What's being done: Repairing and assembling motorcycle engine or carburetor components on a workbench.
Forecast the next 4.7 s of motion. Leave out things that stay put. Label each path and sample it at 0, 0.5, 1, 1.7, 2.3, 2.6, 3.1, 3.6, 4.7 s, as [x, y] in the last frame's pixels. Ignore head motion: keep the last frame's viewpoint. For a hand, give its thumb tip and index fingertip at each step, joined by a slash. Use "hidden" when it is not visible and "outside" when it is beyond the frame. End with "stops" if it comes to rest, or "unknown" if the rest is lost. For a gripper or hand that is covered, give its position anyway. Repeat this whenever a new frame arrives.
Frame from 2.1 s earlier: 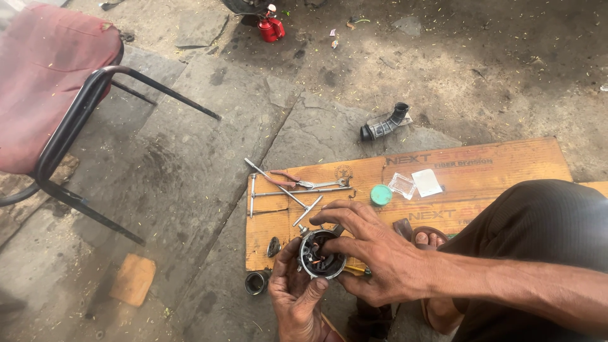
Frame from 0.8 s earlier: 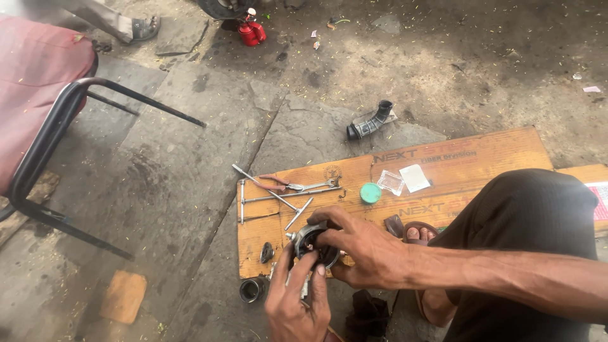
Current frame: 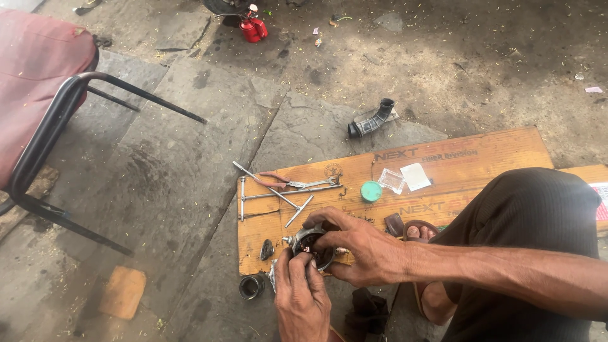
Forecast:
left hand: [313, 264]/[305, 253] [317, 265]/[311, 253] [318, 265]/[313, 255] [317, 274]/[313, 257] [320, 269]/[312, 260] [317, 268]/[311, 259] [316, 266]/[312, 258] [319, 267]/[314, 257] [333, 281]/[314, 253]

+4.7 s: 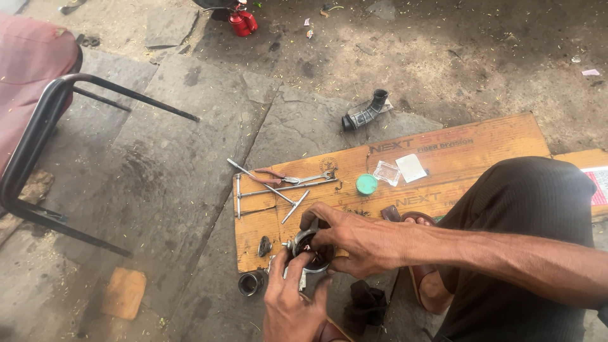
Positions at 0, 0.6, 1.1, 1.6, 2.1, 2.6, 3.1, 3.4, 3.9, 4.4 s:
left hand: [329, 278]/[308, 251] [324, 271]/[311, 254] [316, 271]/[305, 252] [321, 266]/[305, 246] [326, 266]/[306, 248] [318, 261]/[311, 254] [316, 258]/[313, 254] [329, 273]/[318, 253] stops
right hand: [333, 268]/[312, 252] [330, 270]/[313, 253] [325, 270]/[312, 254] [329, 266]/[316, 251] [340, 263]/[317, 251] [345, 263]/[321, 255] [332, 264]/[317, 248] [336, 267]/[318, 249] stops

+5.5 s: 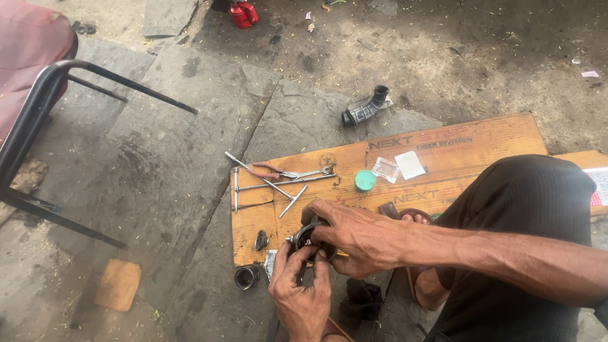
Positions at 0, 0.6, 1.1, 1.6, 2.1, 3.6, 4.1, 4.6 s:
round metal starter motor housing: [313, 242] [314, 243] [314, 244] [312, 242] [300, 244] [318, 260] [297, 258] [310, 256]
left hand: [322, 253]/[316, 246] [318, 255]/[314, 248] [320, 255]/[315, 247] [323, 276]/[280, 234] [287, 261]/[286, 230] [294, 255]/[313, 238] [315, 267]/[323, 249] unknown
right hand: [334, 260]/[321, 243] [336, 264]/[318, 243] [335, 264]/[320, 244] [331, 268]/[314, 242] [334, 262]/[309, 249] [330, 261]/[322, 245] [329, 263]/[303, 247] [345, 271]/[321, 256]

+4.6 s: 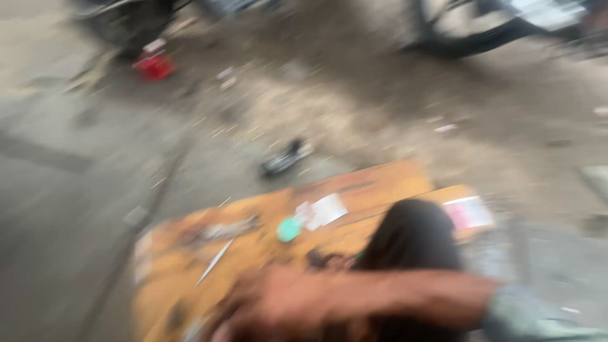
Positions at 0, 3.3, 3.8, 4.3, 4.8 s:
round metal starter motor housing: [220, 325] hidden hidden [206, 282] [210, 285]

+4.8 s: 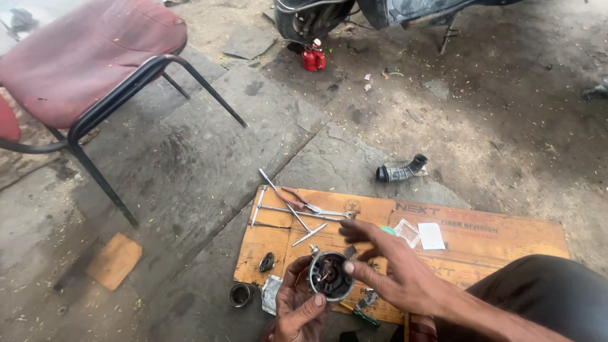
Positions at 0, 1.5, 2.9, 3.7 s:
round metal starter motor housing: [332, 276] [334, 263] [348, 264] [348, 260]
left hand: [320, 291]/[312, 256] [327, 286]/[331, 267] [345, 290]/[337, 268] [347, 272]/[342, 250]
right hand: [349, 265]/[340, 229] [353, 279]/[345, 241] [367, 295]/[353, 273] [369, 284]/[354, 265]

